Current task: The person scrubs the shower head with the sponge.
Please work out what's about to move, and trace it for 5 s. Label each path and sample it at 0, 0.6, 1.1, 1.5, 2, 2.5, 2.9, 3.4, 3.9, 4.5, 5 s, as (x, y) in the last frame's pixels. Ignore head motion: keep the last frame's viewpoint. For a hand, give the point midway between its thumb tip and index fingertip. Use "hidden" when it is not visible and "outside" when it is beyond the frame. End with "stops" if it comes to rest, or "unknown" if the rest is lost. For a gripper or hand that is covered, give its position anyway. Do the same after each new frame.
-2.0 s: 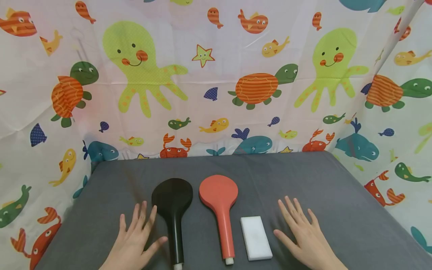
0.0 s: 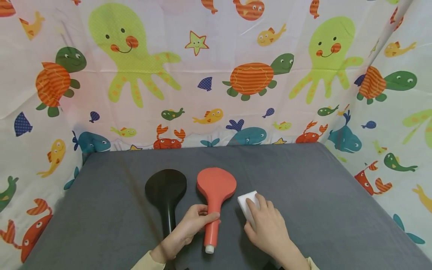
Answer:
red shower head: (215, 197) (239, 211) (232, 196) (237, 201) (229, 190) (232, 197) (225, 187) (233, 199) (220, 191) (221, 193) (227, 194)
white sponge: (251, 208) (231, 180) (234, 178) (235, 167) (222, 195) (263, 156) (223, 202) (263, 161) (238, 191) (245, 182) (261, 160)
left hand: (221, 212) (233, 229) (229, 223) (231, 225) (227, 217) (229, 222) (225, 214) (228, 221) (221, 212) (220, 215) (223, 220)
right hand: (248, 209) (232, 191) (234, 190) (236, 178) (226, 203) (260, 164) (231, 210) (258, 169) (241, 200) (244, 192) (260, 165)

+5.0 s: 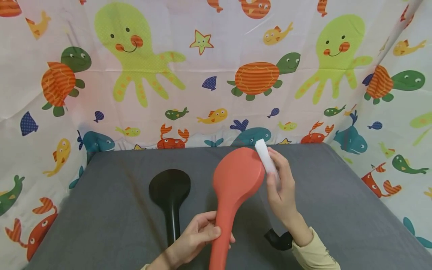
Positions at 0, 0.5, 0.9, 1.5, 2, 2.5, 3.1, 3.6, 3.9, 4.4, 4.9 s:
white sponge: (267, 161) (243, 193) (272, 158) (271, 179) (279, 164) (277, 167) (278, 171) (261, 178) (270, 173) (234, 194) (247, 184)
left hand: (228, 222) (228, 218) (231, 225) (226, 218) (227, 223) (220, 214) (214, 209) (214, 204) (212, 204) stops
right hand: (267, 166) (250, 200) (277, 159) (272, 174) (281, 165) (280, 168) (277, 166) (258, 185) (265, 176) (236, 201) (242, 193)

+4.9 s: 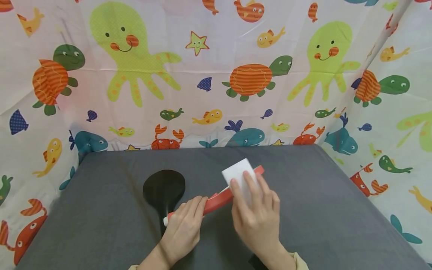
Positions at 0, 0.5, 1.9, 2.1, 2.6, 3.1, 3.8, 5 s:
white sponge: (242, 181) (256, 171) (229, 188) (239, 169) (227, 191) (252, 169) (249, 168) (232, 187)
left hand: (206, 204) (206, 204) (225, 218) (227, 222) (221, 215) (221, 214) (222, 215) (220, 208)
right hand: (237, 190) (250, 179) (229, 194) (235, 176) (228, 193) (244, 172) (242, 173) (231, 190)

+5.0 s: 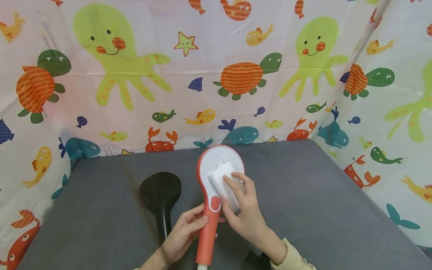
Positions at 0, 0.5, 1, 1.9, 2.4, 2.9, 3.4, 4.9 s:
red shower head: (216, 192) (195, 176) (198, 177) (193, 172) (197, 174) (183, 175) (191, 179) (184, 180)
white sponge: (226, 185) (207, 233) (208, 196) (205, 201) (209, 192) (200, 229) (211, 199) (202, 225)
left hand: (215, 208) (198, 193) (199, 196) (196, 191) (200, 194) (192, 189) (199, 195) (194, 192)
right hand: (225, 188) (208, 234) (205, 202) (205, 207) (206, 199) (201, 235) (211, 198) (200, 229)

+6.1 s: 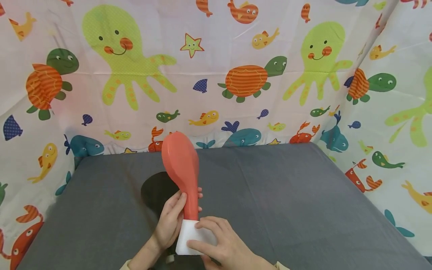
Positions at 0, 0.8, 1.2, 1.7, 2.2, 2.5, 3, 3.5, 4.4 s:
red shower head: (186, 180) (187, 178) (192, 178) (182, 176) (197, 180) (186, 176) (195, 182) (202, 186) (196, 180)
white sponge: (195, 238) (193, 235) (208, 198) (200, 236) (210, 200) (207, 234) (213, 210) (220, 212) (215, 248)
left hand: (195, 190) (192, 188) (197, 190) (190, 183) (200, 193) (192, 185) (198, 193) (203, 198) (200, 183)
right hand: (197, 244) (195, 240) (206, 208) (204, 238) (209, 206) (207, 230) (214, 203) (222, 204) (214, 243)

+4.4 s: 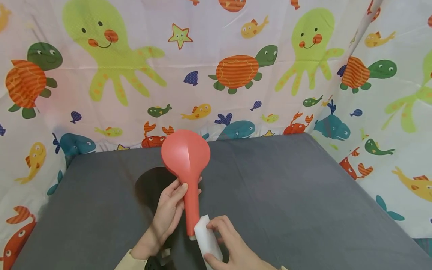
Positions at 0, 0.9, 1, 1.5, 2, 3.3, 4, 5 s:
red shower head: (189, 174) (208, 182) (208, 183) (207, 184) (207, 186) (207, 178) (207, 178) hidden
black shower head: (157, 197) (157, 197) (157, 197) (157, 197) (157, 197) (158, 199) (177, 186) (190, 184)
white sponge: (209, 240) (239, 207) (238, 209) (237, 209) (238, 211) (238, 208) (204, 188) (185, 195)
left hand: (192, 176) (208, 180) (209, 181) (210, 186) (206, 189) (167, 207) (180, 205) (191, 208)
right hand: (208, 235) (237, 203) (236, 204) (235, 209) (236, 208) (234, 207) (203, 197) (187, 203)

